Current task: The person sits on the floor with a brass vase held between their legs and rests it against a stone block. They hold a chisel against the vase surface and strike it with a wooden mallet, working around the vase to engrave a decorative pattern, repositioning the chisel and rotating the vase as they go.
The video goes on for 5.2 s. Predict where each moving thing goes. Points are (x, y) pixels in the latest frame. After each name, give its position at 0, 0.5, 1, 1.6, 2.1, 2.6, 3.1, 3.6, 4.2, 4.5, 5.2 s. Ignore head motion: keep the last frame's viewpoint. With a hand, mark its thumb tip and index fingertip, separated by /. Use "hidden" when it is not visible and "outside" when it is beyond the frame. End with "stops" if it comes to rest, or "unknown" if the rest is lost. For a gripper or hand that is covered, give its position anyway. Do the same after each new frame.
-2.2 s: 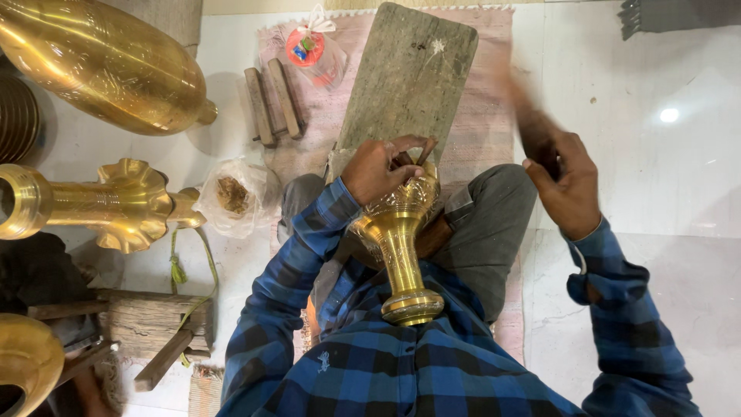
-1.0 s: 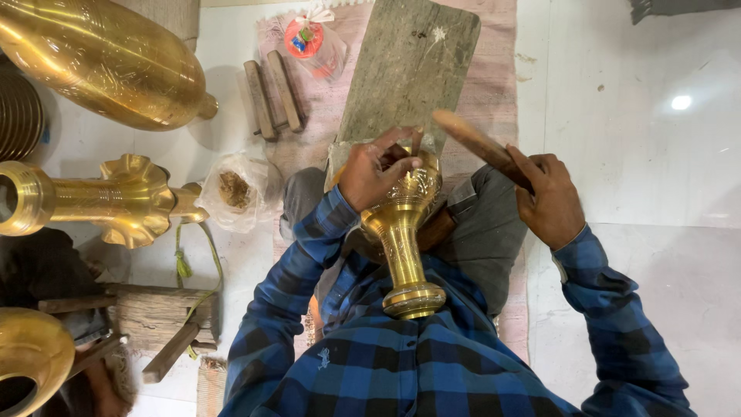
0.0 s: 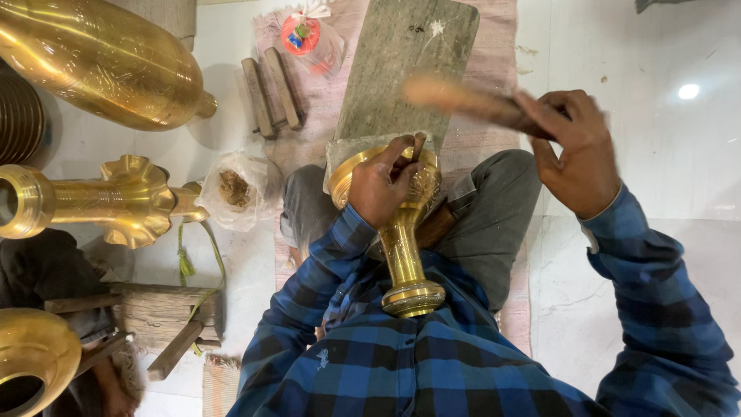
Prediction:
small metal chisel: (417, 149) (422, 151) (419, 152) (424, 150) (420, 151) (427, 149) (323, 146) (317, 150) (306, 160) (375, 167) (399, 164)
flat wooden mallet stick: (489, 109) (506, 118) (502, 135) (554, 82) (502, 133) (511, 144) (474, 158) (464, 151) (474, 137) (487, 130) (509, 107)
left hand: (420, 166)/(414, 138) (423, 168)/(420, 136) (421, 169)/(414, 136) (423, 167)/(421, 136) (423, 168)/(417, 137) (424, 169)/(421, 139) (329, 144)/(308, 131) (323, 143)/(304, 135) (313, 153)/(296, 145) (396, 175)/(387, 149) (408, 181)/(406, 148)
right hand: (531, 139)/(518, 94) (539, 154)/(536, 106) (534, 158)/(512, 122) (533, 150)/(542, 112) (535, 162)/(521, 123) (552, 165)/(524, 129) (444, 166)/(444, 159) (441, 154)/(433, 144) (452, 157)/(461, 147) (488, 172)/(499, 139) (522, 155)/(516, 109)

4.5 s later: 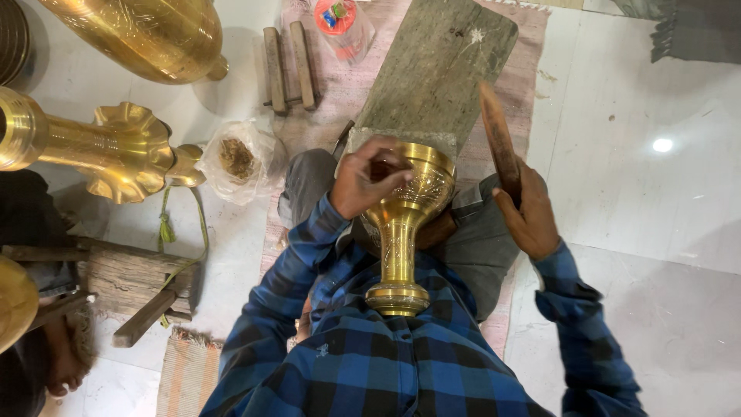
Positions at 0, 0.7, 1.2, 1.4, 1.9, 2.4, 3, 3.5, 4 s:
small metal chisel: (388, 162) (412, 163) (416, 164) (395, 162) (374, 164) (383, 161) (380, 166) (379, 164) (378, 174)
flat wooden mallet stick: (500, 145) (534, 126) (546, 132) (522, 158) (505, 147) (515, 106) (485, 101) (506, 107) (499, 125)
left hand: (408, 174)/(403, 145) (417, 182)/(422, 148) (417, 181)/(419, 146) (412, 168)/(409, 157) (393, 167)/(376, 154) (396, 167)/(376, 145) (397, 170)/(377, 152) (394, 170)/(379, 149) (398, 178)/(386, 167)
right hand: (494, 186)/(509, 156) (536, 174)/(541, 129) (540, 176)/(546, 141) (550, 181)/(528, 144) (541, 167)/(502, 135) (533, 118)/(493, 97) (496, 117)/(442, 94) (498, 119)/(469, 98) (514, 134)/(472, 115)

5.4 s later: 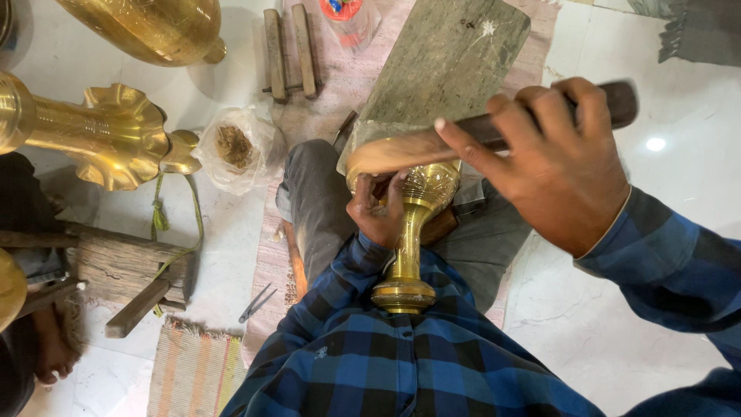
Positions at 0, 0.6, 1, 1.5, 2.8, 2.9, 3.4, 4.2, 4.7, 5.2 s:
small metal chisel: (381, 182) (381, 176) (382, 189) (384, 188) (381, 152) (380, 152) (379, 159) (377, 167) (378, 162) (381, 161)
flat wooden mallet stick: (492, 131) (497, 133) (487, 132) (487, 136) (488, 80) (440, 81) (414, 107) (482, 92) (465, 100) (486, 92)
left hand: (401, 174)/(391, 163) (401, 177)/(388, 167) (400, 178)/(392, 166) (403, 179)/(394, 171) (398, 158)/(376, 136) (397, 159)/(375, 136) (399, 162)/(372, 145) (398, 165)/(382, 157) (397, 163)/(377, 148) (397, 164)/(378, 149)
right hand: (496, 145)/(449, 122) (497, 141)/(461, 117) (496, 141)/(445, 126) (502, 145)/(464, 127) (525, 101)/(477, 64) (500, 103)/(452, 58) (461, 116)/(417, 84) (476, 105)/(432, 86) (504, 112)/(445, 82) (489, 109)/(439, 91)

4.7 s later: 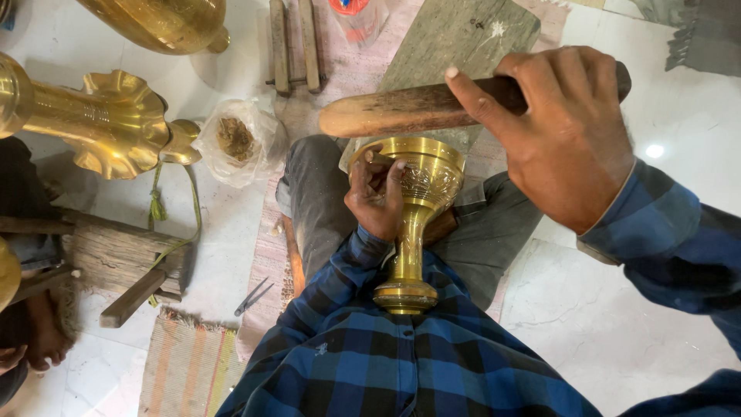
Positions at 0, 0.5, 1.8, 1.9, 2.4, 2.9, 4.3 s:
small metal chisel: (381, 160) (384, 159) (388, 146) (389, 146) (387, 147) (390, 146) (396, 139)
flat wooden mallet stick: (472, 102) (495, 95) (494, 151) (509, 149) (475, 95) (469, 96) (522, 89)
left hand: (399, 162)/(380, 146) (400, 162)/(381, 147) (406, 154)/(385, 123) (404, 155)/(384, 126) (402, 155)/(383, 130) (404, 155)/(383, 128) (408, 153)/(390, 119)
right hand: (511, 116)/(454, 83) (497, 112)/(447, 92) (531, 175)/(517, 144) (534, 167)/(516, 138) (527, 122)/(492, 77) (496, 114)/(452, 79) (543, 97)/(497, 66)

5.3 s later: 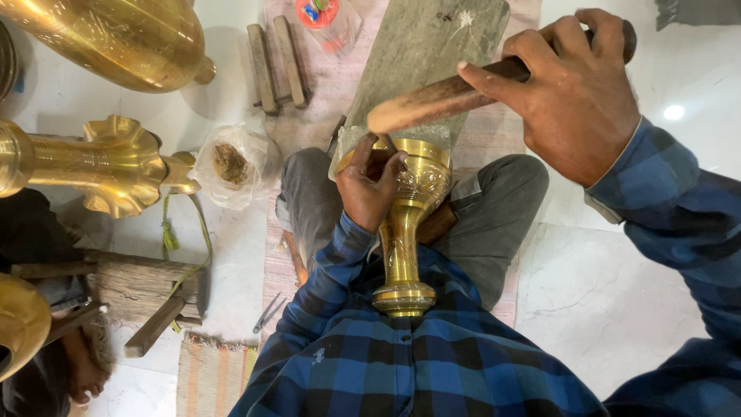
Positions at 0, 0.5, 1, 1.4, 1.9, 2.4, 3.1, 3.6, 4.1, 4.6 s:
small metal chisel: (389, 145) (393, 143) (396, 139) (396, 140) (399, 140) (404, 144) (410, 146) (411, 146) stops
flat wooden mallet stick: (498, 81) (505, 83) (512, 84) (495, 46) (502, 52) (503, 58) (488, 95) (497, 96) (498, 102) (506, 117)
left hand: (401, 156)/(377, 128) (406, 156)/(387, 130) (407, 157)/(392, 126) (406, 158)/(394, 127) (408, 160)/(399, 126) (410, 160)/(404, 128) (414, 165)/(411, 131) (414, 164)/(412, 128) (416, 167)/(414, 132) (415, 169)/(414, 135)
right hand: (520, 85)/(469, 65) (528, 84)/(481, 59) (542, 90)/(498, 63) (524, 100)/(504, 44) (526, 105)/(510, 48) (534, 112)/(519, 61) (540, 126)/(524, 77) (541, 131)/(534, 79) (541, 140)/(533, 89) (540, 143)/(522, 94)

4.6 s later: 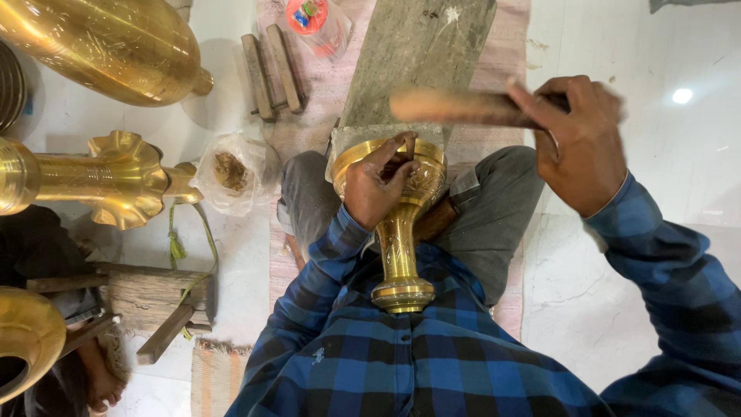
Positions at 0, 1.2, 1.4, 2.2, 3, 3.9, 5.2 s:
small metal chisel: (410, 148) (416, 159) (418, 158) (414, 165) (352, 135) (396, 124) (395, 123)
flat wooden mallet stick: (498, 109) (503, 131) (497, 126) (497, 145) (491, 144) (493, 116) (447, 51)
left hand: (412, 166)/(409, 133) (417, 174)/(411, 151) (418, 176)/(413, 146) (419, 179)/(418, 160) (368, 149)/(353, 119) (403, 144)/(398, 100) (403, 147)/(390, 110)
right hand: (534, 133)/(512, 85) (538, 140)/(514, 106) (541, 140)/(523, 111) (533, 159)/(517, 128) (524, 183)/(517, 142) (533, 137)/(508, 108) (500, 84)/(474, 29)

